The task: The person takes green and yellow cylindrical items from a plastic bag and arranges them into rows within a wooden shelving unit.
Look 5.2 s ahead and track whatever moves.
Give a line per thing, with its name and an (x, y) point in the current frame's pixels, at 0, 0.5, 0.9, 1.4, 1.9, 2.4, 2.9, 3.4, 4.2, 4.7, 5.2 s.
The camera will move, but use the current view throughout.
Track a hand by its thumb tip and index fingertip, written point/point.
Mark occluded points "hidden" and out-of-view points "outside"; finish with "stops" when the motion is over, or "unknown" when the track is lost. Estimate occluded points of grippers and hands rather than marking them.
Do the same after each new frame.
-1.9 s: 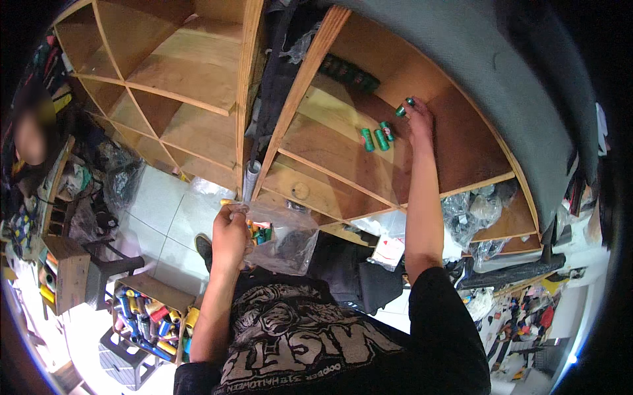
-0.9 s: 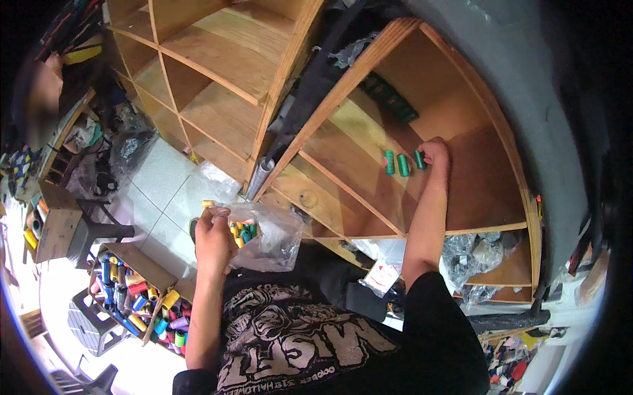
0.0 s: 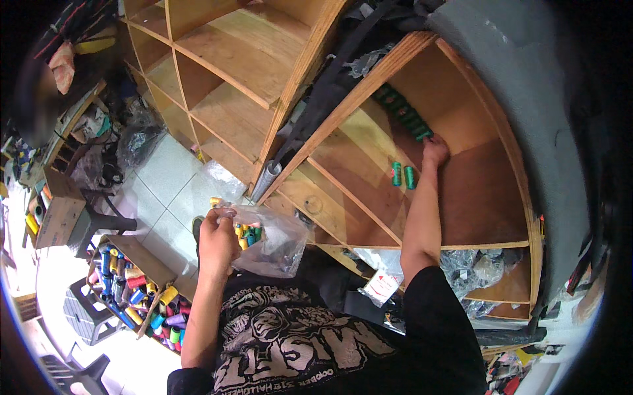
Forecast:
clear plastic bag of spools: (263, 238) (263, 235) (269, 233) (261, 232) (258, 228) (267, 233) (262, 230) (261, 229) (263, 230) (276, 228) (266, 224)
green thread spool: (409, 177) (409, 177) (433, 153) (433, 144) stops
green thread spool: (397, 174) (397, 174) (397, 174) (397, 174) (397, 176) (438, 155) (434, 148) stops
left hand: (229, 215)/(235, 214) (230, 205)/(235, 207) (236, 204)/(241, 206) (229, 204)/(233, 206) (225, 202)/(230, 202) (233, 205)/(238, 207) (230, 204)/(235, 206) (234, 197)/(239, 198) (272, 192)/(280, 193) (276, 189)/(283, 192) (260, 183)/(265, 187)
right hand: (425, 138)/(432, 134) (413, 166)/(413, 166) (431, 150)/(435, 147) (428, 144)/(434, 146) (397, 164)/(402, 172) (435, 154)/(438, 157) (433, 151)/(436, 150) (315, 240)/(297, 221) (266, 225)/(261, 217) (270, 226)/(265, 224) (293, 238)/(286, 224)

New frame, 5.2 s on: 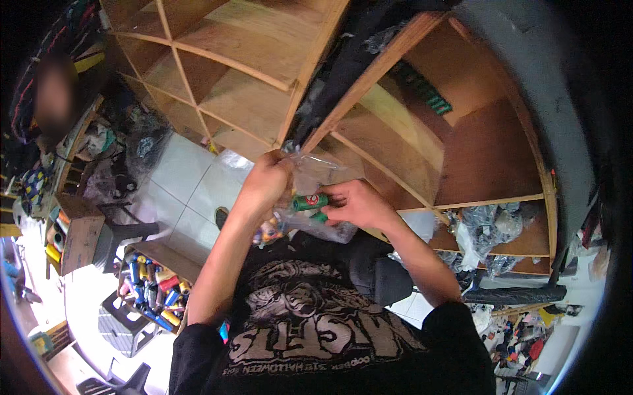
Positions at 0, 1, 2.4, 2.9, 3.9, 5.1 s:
clear plastic bag of spools: (302, 199) (308, 191) (287, 191) (289, 189) (272, 189) (285, 191)
green thread spool: (311, 201) (439, 126) (448, 117) (448, 111) hidden hidden
green thread spool: (318, 216) (421, 143) (421, 148) (437, 137) (450, 118) (455, 116)
left hand: (291, 162)/(296, 165) (275, 164)/(279, 165) (251, 175)/(256, 175) (251, 173)/(258, 173) (237, 177)/(243, 177) (248, 177)/(253, 179)
right hand: (328, 210)/(318, 197) (436, 135)/(437, 134) (443, 125)/(445, 124) (435, 140)/(438, 134) (459, 117)/(460, 118) (428, 106)/(431, 101)

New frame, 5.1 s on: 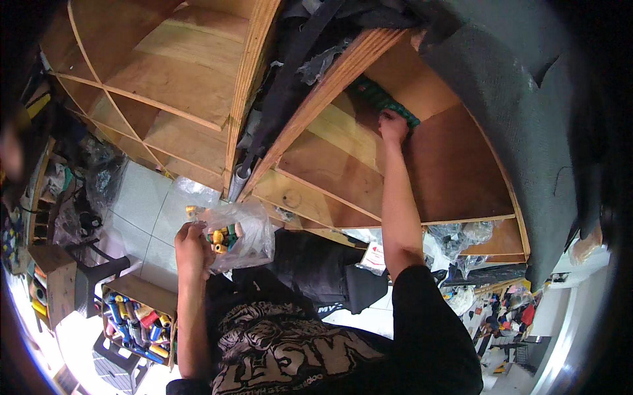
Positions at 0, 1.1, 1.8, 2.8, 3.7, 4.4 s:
clear plastic bag of spools: (235, 235) (223, 239) (220, 235) (238, 257) (238, 269) (249, 261)
left hand: (196, 227)/(202, 228) (187, 232)/(194, 232) (183, 231)/(190, 229) (290, 269)/(285, 253) (312, 286)/(306, 271) (287, 262)/(287, 252)
right hand: (382, 112)/(385, 106) (393, 115)/(399, 121) (395, 117)/(400, 123) (238, 261)/(233, 256) (246, 277)/(237, 263) (290, 271)/(283, 256)

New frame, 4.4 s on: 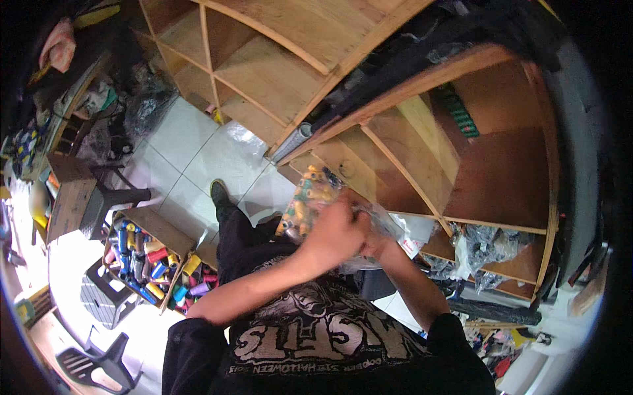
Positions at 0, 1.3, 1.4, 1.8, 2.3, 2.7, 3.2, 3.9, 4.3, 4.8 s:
clear plastic bag of spools: (318, 205) (343, 202) (342, 201) (338, 199) (336, 199) (337, 201) (314, 193) (328, 194) (324, 193) (313, 184)
green thread spool: hidden (427, 127) (422, 130) (415, 127) (408, 117) hidden hidden hidden hidden hidden
green thread spool: hidden (471, 152) (464, 147) (464, 147) (464, 147) (464, 147) (464, 147) (460, 136) hidden hidden
left hand: (359, 215)/(359, 206) (313, 180)/(319, 179) (310, 181)/(317, 178) (306, 177)/(313, 175) (306, 176)/(313, 174) (304, 182)/(310, 176) (277, 183)/(283, 177) (293, 177)/(300, 172) (291, 177)/(298, 174) (278, 173)/(284, 168)
right hand: (343, 232)/(337, 217) (423, 120)/(435, 112) (430, 124)/(438, 119) (417, 134)/(421, 133) (413, 120)/(408, 122) (421, 68)/(432, 64) (401, 57)/(417, 49) (393, 132)/(405, 138) (417, 70)/(424, 73) (409, 71)/(416, 70)

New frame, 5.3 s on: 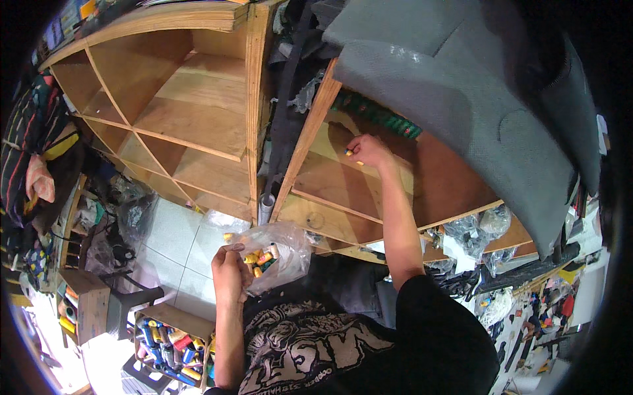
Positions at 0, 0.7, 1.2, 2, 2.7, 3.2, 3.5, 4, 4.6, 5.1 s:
clear plastic bag of spools: (272, 256) (269, 254) (256, 256) (250, 268) (259, 274) (273, 274) (289, 266) (298, 249) (289, 255) (288, 247)
green thread spool: hidden hidden hidden hidden (274, 243) (287, 250) (316, 202) (368, 114) hidden hidden
green thread spool: hidden hidden hidden hidden (285, 237) (294, 247) (325, 201) (378, 116) (377, 120) (375, 122)
left hand: (235, 251)/(242, 247) (231, 253)/(239, 248) (222, 246)/(233, 242) (288, 248)/(294, 232) (327, 275)/(335, 263) (341, 278)/(346, 266) (298, 254)/(309, 243) (277, 249)/(284, 238) (255, 250)/(266, 239) (250, 243)/(263, 234)
right hand: (350, 157)/(351, 147) (344, 101)/(354, 96) (285, 239)/(272, 237) (250, 278)/(242, 259) (276, 252)/(280, 233) (284, 262)/(284, 244) (315, 284)/(309, 267) (362, 116)/(372, 107) (351, 100)/(363, 94) (366, 115)/(376, 110)

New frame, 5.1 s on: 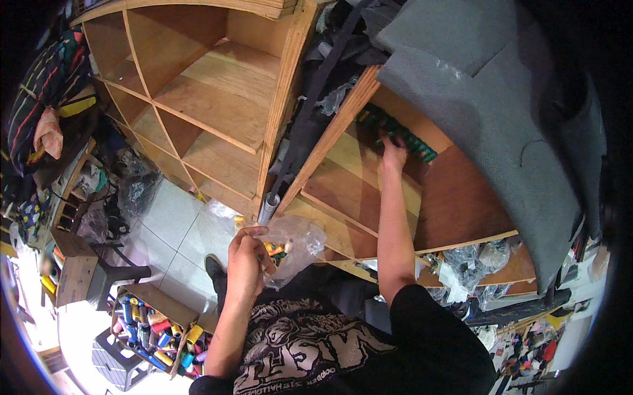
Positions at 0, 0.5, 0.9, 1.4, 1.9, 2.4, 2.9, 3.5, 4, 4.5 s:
clear plastic bag of spools: (289, 249) (284, 253) (277, 253) (265, 262) (272, 274) (272, 280) (285, 283) (279, 282) (279, 283) (279, 290)
left hand: (251, 237)/(265, 231) (249, 242)/(261, 234) (244, 239)/(257, 233) (321, 281)/(322, 256) (347, 313)/(348, 286) (349, 323)/(350, 294) (362, 336)/(362, 309) (358, 336)/(360, 311) (353, 332)/(356, 310) (352, 331)/(353, 310)
right hand: (385, 131)/(395, 128) (377, 120)/(389, 119) (380, 122)/(391, 121) (281, 269)/(276, 262) (298, 270)/(293, 266) (303, 270)/(300, 266) (320, 290)/(324, 284) (298, 286)/(297, 265) (292, 286)/(290, 267) (280, 287)/(278, 269)

